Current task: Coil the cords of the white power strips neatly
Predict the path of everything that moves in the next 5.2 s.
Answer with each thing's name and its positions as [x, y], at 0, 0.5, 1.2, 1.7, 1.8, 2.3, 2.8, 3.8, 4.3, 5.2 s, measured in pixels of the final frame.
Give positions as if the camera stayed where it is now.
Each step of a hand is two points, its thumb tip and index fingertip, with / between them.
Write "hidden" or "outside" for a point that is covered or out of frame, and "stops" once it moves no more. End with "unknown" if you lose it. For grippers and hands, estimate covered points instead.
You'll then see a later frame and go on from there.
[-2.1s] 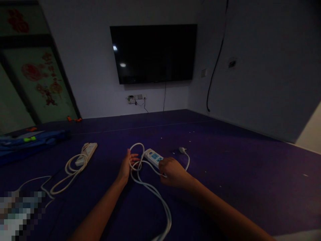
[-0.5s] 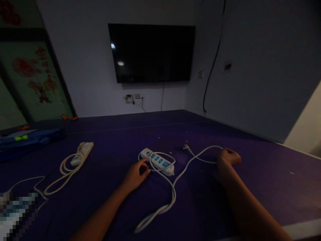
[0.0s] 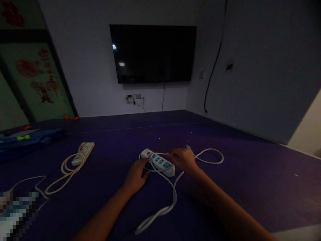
white power strip with blue sockets and cord: [159, 162] [156, 161] [154, 159] [152, 159] [152, 159] [151, 159] [152, 159] [152, 159] [147, 151] [155, 149]
left hand: [148, 172]/[151, 160] [148, 172]/[149, 159] [125, 153]/[125, 150] [130, 156]/[129, 151] [136, 160]/[135, 155] [157, 182]/[161, 176] [147, 167]/[144, 158] [144, 167]/[139, 155] [140, 157]/[132, 150] [150, 163]/[145, 150]
right hand: [168, 154]/[174, 159] [160, 177]/[159, 176] [201, 140]/[199, 137] [198, 145]/[194, 142] [199, 144]/[196, 142] [214, 146]/[213, 143] [183, 146]/[181, 145] [155, 181]/[155, 180] [164, 162]/[161, 154] [158, 158]/[162, 144]

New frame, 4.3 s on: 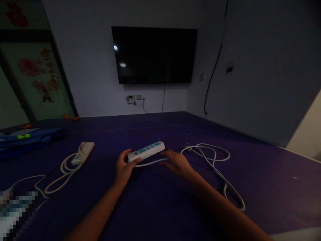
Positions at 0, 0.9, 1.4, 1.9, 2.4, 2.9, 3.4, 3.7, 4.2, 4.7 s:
white power strip with blue sockets and cord: [146, 151] [155, 149] [152, 153] [144, 158] [145, 164] [152, 177] [151, 169] [149, 162] [143, 162] [153, 174]
left hand: [140, 158]/[132, 150] [150, 164]/[145, 150] [150, 169]/[154, 159] [146, 162]/[144, 156] [142, 158]/[146, 162] [151, 172]/[156, 178] [154, 173]/[147, 172] [150, 164]/[144, 167] [142, 155]/[144, 164] [150, 166]/[155, 174]
right hand: [163, 163]/[161, 155] [158, 158]/[162, 145] [153, 170]/[155, 149] [149, 175]/[147, 156] [160, 157]/[161, 166] [164, 163]/[170, 166] [159, 158]/[163, 162] [161, 157]/[156, 154] [162, 155]/[160, 156] [164, 159]/[170, 165]

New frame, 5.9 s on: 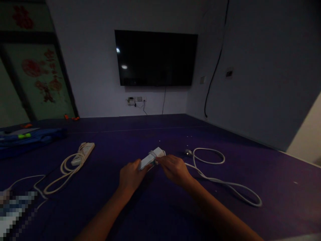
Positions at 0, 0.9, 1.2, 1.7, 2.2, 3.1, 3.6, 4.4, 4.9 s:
white power strip with blue sockets and cord: [148, 161] [147, 167] [146, 173] [148, 184] [153, 199] [154, 176] [151, 169] [151, 165] [146, 158]
left hand: [150, 165]/[142, 170] [143, 158]/[149, 167] [142, 161]/[153, 175] [147, 169]/[152, 193] [153, 189]/[155, 203] [157, 181]/[149, 181] [154, 171]/[144, 171] [152, 170]/[147, 156] [145, 163]/[142, 152]
right hand: [161, 164]/[155, 161] [162, 159]/[160, 163] [156, 168]/[160, 174] [160, 184]/[158, 179] [165, 187]/[163, 185] [162, 164]/[169, 164] [159, 164]/[160, 166] [159, 165]/[159, 164] [162, 159]/[159, 161]

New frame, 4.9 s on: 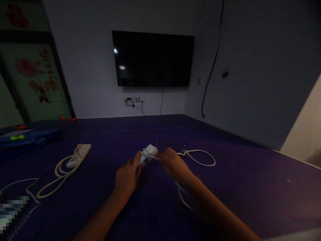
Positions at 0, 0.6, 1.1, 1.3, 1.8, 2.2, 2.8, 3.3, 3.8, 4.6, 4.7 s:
white power strip with blue sockets and cord: [143, 159] [121, 151] [125, 152] [137, 158] [144, 160] [146, 160] [136, 162] [139, 165] [139, 167] [141, 171] [141, 172]
left hand: [142, 164]/[139, 152] [121, 151]/[114, 147] [123, 151]/[117, 148] [135, 157]/[130, 151] [142, 163]/[138, 153] [144, 163]/[138, 153] [132, 155]/[131, 151] [136, 156]/[138, 157] [135, 157]/[140, 166] [138, 159]/[149, 169] [139, 160]/[149, 169]
right hand: [159, 159]/[156, 161] [192, 137]/[189, 143] [208, 146]/[208, 151] [214, 148]/[211, 148] [153, 162]/[155, 161] [154, 160]/[156, 164] [156, 162]/[154, 166] [160, 159]/[158, 164] [160, 159]/[159, 164] [156, 165]/[156, 170] [155, 165]/[156, 172]

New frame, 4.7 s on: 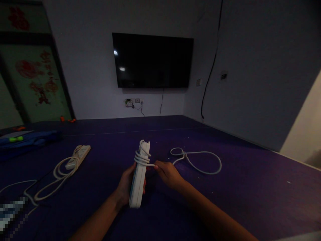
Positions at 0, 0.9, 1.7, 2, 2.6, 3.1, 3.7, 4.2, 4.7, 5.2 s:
white power strip with blue sockets and cord: [140, 174] [145, 177] [147, 172] [147, 172] [146, 171] [146, 171] [145, 173] [145, 175] [148, 171] [150, 166]
left hand: [138, 161]/[148, 171] [146, 167]/[159, 183] [149, 170]/[139, 159] [149, 170]/[143, 160] [146, 168]/[143, 159] [146, 167]/[141, 157] [143, 164]/[145, 163] [142, 165]/[152, 174] [144, 165]/[146, 161] [155, 178]/[146, 159]
right hand: [154, 167]/[155, 174] [153, 167]/[147, 163] [152, 165]/[149, 159] [152, 167]/[149, 158] [153, 166]/[149, 159] [153, 165]/[150, 159] [154, 161]/[151, 159] [155, 166]/[147, 165] [155, 163]/[149, 160] [152, 164]/[150, 158]

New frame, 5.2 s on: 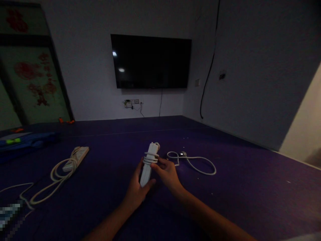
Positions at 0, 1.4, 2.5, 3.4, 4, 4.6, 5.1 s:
white power strip with blue sockets and cord: [149, 167] [149, 174] [149, 168] [147, 173] [149, 166] [146, 172] [146, 174]
left hand: [154, 179]/[145, 160] [148, 177]/[151, 171] [150, 183]/[142, 157] [147, 182]/[147, 161] [153, 177]/[142, 157] [150, 173]/[143, 161] [148, 174]/[147, 164]
right hand: [151, 165]/[149, 158] [154, 165]/[153, 167] [153, 164]/[158, 170] [154, 167]/[151, 168] [149, 168]/[149, 160] [153, 164]/[152, 157] [152, 163]/[149, 166]

